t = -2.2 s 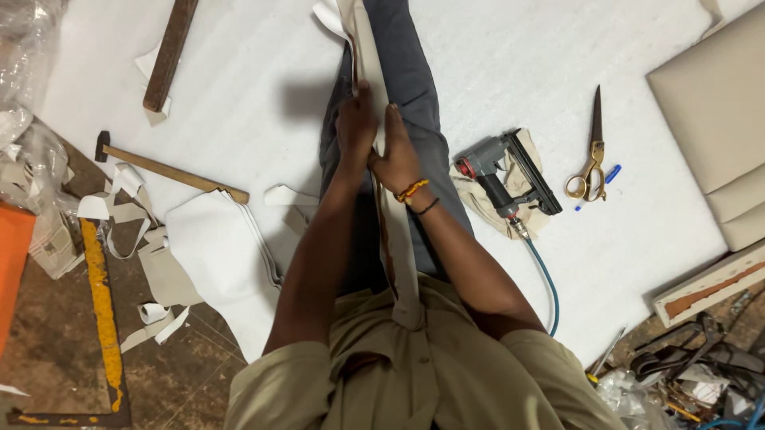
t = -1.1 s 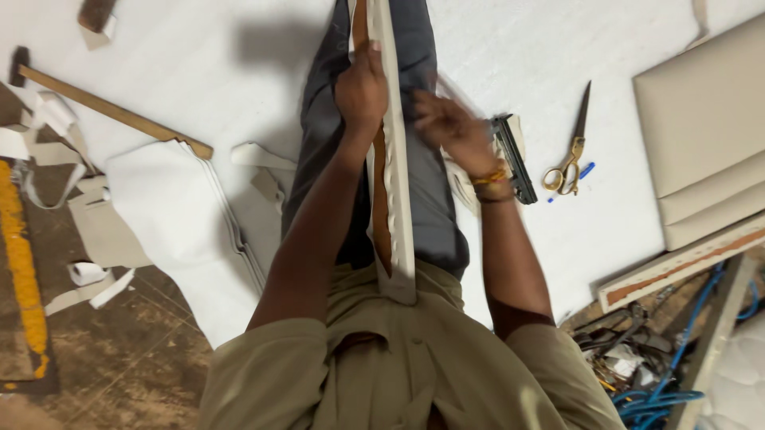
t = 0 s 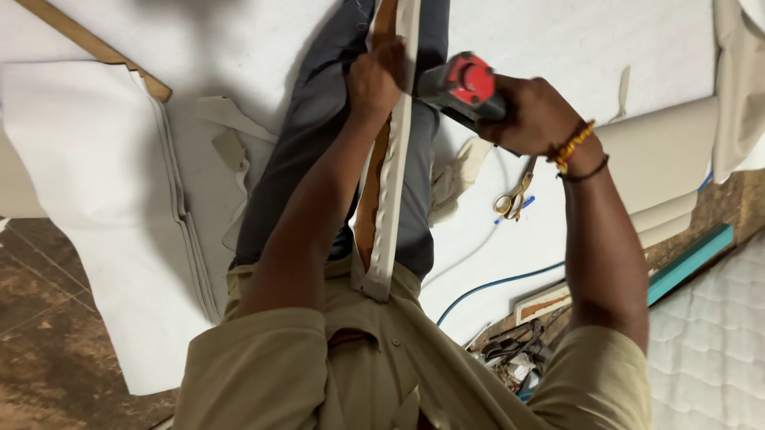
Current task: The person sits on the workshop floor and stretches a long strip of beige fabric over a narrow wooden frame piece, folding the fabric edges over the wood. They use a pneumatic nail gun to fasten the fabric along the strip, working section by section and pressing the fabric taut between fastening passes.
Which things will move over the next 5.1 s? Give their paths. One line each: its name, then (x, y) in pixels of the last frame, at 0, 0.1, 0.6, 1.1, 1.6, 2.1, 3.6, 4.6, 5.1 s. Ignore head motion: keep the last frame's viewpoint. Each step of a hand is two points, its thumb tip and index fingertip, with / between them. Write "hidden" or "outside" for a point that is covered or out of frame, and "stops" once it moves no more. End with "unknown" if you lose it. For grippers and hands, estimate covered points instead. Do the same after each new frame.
wooden strip wrapped in beige fabric: (392, 125) (391, 121) (394, 124) (397, 121) (396, 125) (394, 132) (362, 105) (371, 105) (372, 110)
grey and red pneumatic nail gun: (466, 93) (453, 86) (428, 73) (440, 44) (434, 46) (426, 65) (465, 170) stops
left hand: (403, 44)/(396, 52) (406, 48)/(401, 48) (408, 52)/(399, 54) (401, 54)/(395, 64) (403, 55)/(399, 58) (404, 58)/(399, 49) outside/(371, 20) outside/(368, 29) outside/(371, 27)
right hand: (486, 130)/(480, 92) (475, 121)/(468, 87) (462, 105)/(462, 73) (470, 78)/(472, 47) (466, 80)/(468, 59) (458, 98)/(458, 76) (349, 73)/(395, 23) (363, 83)/(401, 21) (368, 86)/(385, 11)

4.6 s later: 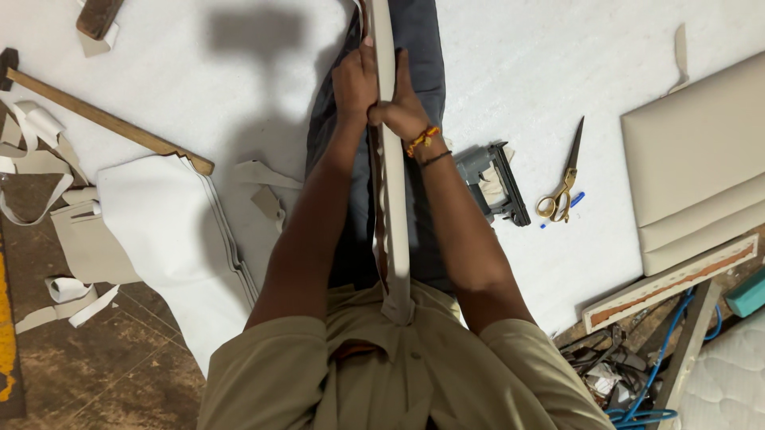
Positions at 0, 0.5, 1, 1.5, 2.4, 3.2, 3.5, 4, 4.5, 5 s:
wooden strip wrapped in beige fabric: (388, 134) (388, 139) (406, 145) (412, 147) (417, 138) (402, 132) (395, 142) (383, 146) (370, 140) (382, 140)
grey and red pneumatic nail gun: (491, 182) (491, 182) (489, 179) (533, 112) (423, 44) (493, 185) (490, 183) (484, 189) stops
left hand: (369, 32)/(374, 64) (373, 35)/(376, 61) (399, 40)/(395, 62) (405, 43)/(401, 65) (403, 56)/(404, 57) (397, 99)/(387, 105) (396, 151)/(385, 148) (378, 136)/(369, 140) (354, 101)/(361, 131) (365, 106)/(376, 119)
right hand: (376, 117)/(404, 48) (381, 118)/(382, 48) (459, 198)/(484, 183) (529, 139)/(539, 112) (464, 65)/(473, 39) (471, 192)/(486, 189) (473, 195)/(478, 188) (376, 223)/(400, 184) (357, 217)/(389, 174) (375, 186)/(393, 115)

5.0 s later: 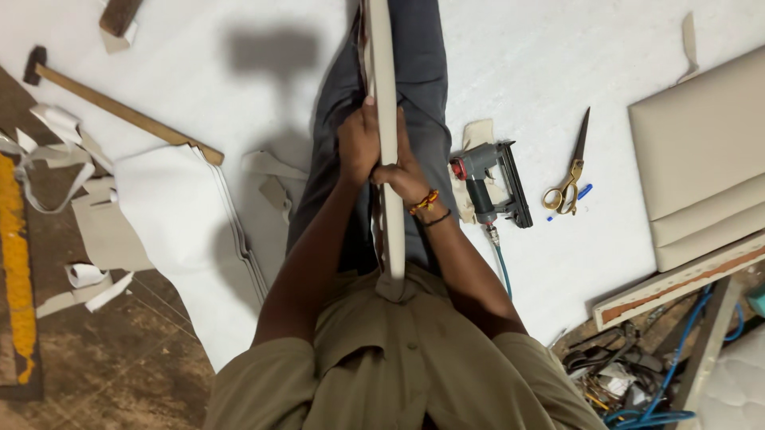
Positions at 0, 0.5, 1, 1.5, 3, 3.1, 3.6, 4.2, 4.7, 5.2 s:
wooden strip wrapped in beige fabric: (386, 131) (390, 131) (389, 131) (407, 137) (426, 146) (427, 149) (412, 140) (369, 136) (370, 144) (374, 128)
grey and red pneumatic nail gun: (488, 180) (488, 180) (488, 180) (495, 176) (445, 112) (444, 120) (549, 123) (496, 194) (501, 204) (501, 204)
left hand: (369, 98)/(380, 112) (374, 101)/(384, 118) (376, 101)/(383, 124) (404, 101)/(402, 124) (418, 107)/(418, 113) (423, 105)/(418, 114) (412, 103)/(403, 119) (374, 152)/(363, 120) (383, 171)/(359, 132) (386, 176)/(352, 136)
right hand: (379, 176)/(397, 108) (390, 180)/(398, 106) (384, 176)/(384, 104) (474, 190)/(494, 183) (472, 132)/(473, 113) (468, 143)/(465, 121) (532, 166)/(561, 133) (468, 190)/(473, 181) (340, 121)/(333, 105) (340, 4)/outside

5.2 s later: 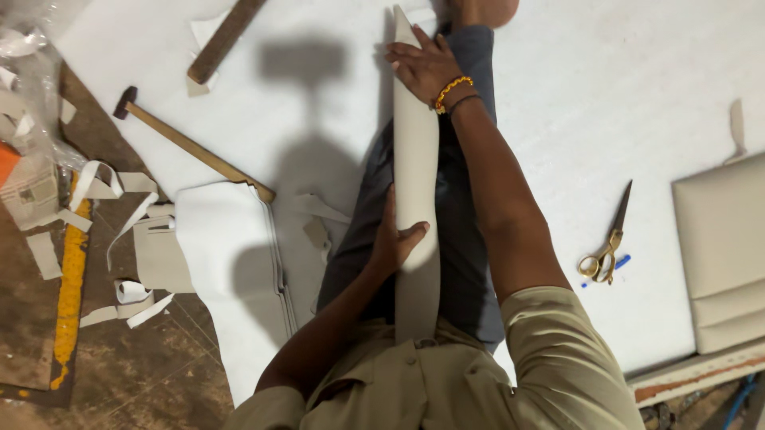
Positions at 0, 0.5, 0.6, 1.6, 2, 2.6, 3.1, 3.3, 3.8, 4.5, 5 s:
wooden strip wrapped in beige fabric: (416, 179) (425, 151) (454, 143) (524, 213) (555, 195) (511, 151) (458, 159) (463, 179) (406, 195) (439, 243) (443, 237)
left hand: (423, 226)/(395, 186) (439, 204)/(399, 152) (463, 210)/(422, 144) (465, 380)/(488, 311) (422, 384)/(440, 353) (448, 178)/(458, 130) (414, 170)/(444, 160) (419, 181)/(459, 178) (444, 79)/(481, 104) (409, 238)/(438, 255) (464, 240)/(480, 181)
right hand: (398, 67)/(392, 58) (490, 122)/(475, 108) (498, 165)/(464, 146) (557, 193)/(506, 182) (629, 170)/(568, 156) (479, 203)/(504, 187) (479, 234)/(486, 220) (528, 204)/(528, 186) (454, 240)/(485, 221) (607, 172)/(581, 124) (553, 150)/(511, 153)

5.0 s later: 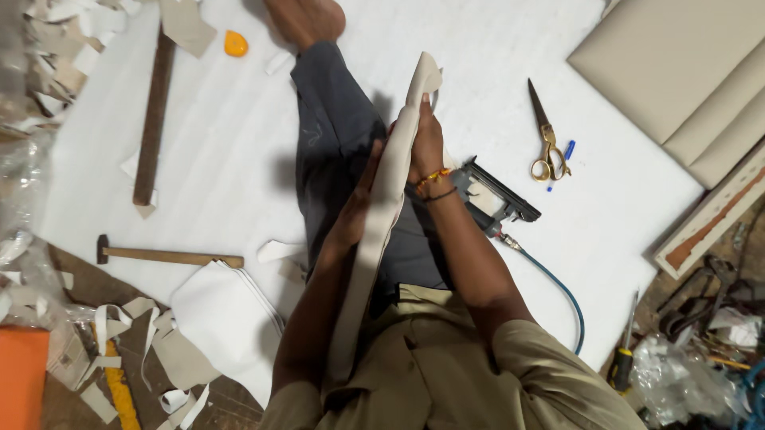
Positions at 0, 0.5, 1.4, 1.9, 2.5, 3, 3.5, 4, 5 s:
wooden strip wrapped in beige fabric: (381, 215) (386, 209) (396, 212) (391, 216) (390, 210) (361, 189) (343, 194) (331, 175) (281, 92)
left hand: (383, 205)/(380, 153) (399, 209)/(379, 147) (411, 209)/(391, 145) (406, 211)/(390, 152) (387, 175)/(388, 141) (351, 178)/(351, 135) (354, 211)/(329, 152) (319, 215)/(309, 129) (272, 187)/(169, 34)
right hand: (429, 95)/(401, 117) (424, 110)/(410, 123) (432, 138)/(416, 165) (429, 143)/(409, 158) (425, 142)/(405, 155) (386, 138)/(372, 159) (357, 138)/(350, 153) (371, 114)/(360, 105) (358, 204)/(334, 200)

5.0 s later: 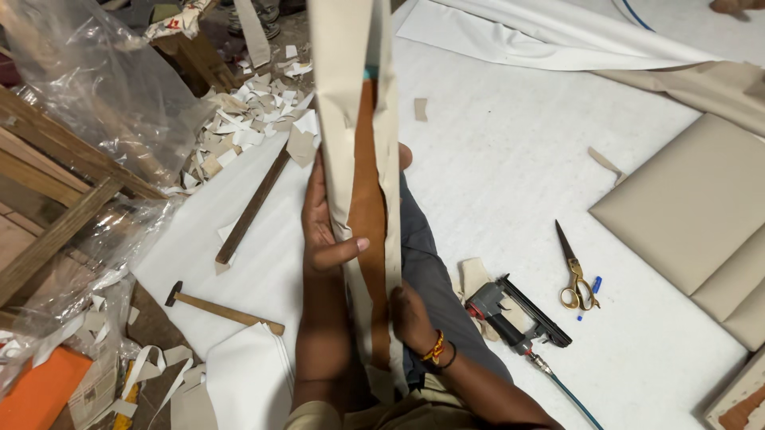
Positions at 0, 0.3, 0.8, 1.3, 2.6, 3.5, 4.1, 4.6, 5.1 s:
wooden strip wrapped in beige fabric: (368, 191) (285, 198) (383, 326) (429, 331) (435, 314) (418, 311) (404, 317) (432, 339) (457, 344)
left hand: (356, 243)/(325, 145) (324, 249)/(236, 199) (394, 322)/(389, 287) (388, 352)/(395, 354) (459, 258)/(447, 258) (430, 248)/(426, 256) (427, 260)/(417, 273) (456, 272)/(457, 277) (470, 277)/(463, 291)
right hand: (401, 291)/(379, 285) (398, 277)/(395, 286) (394, 319)/(400, 314) (516, 246)/(490, 237) (477, 236)/(455, 236) (464, 239)/(443, 237) (463, 258)/(438, 260) (480, 266)/(458, 265) (502, 275)/(473, 268)

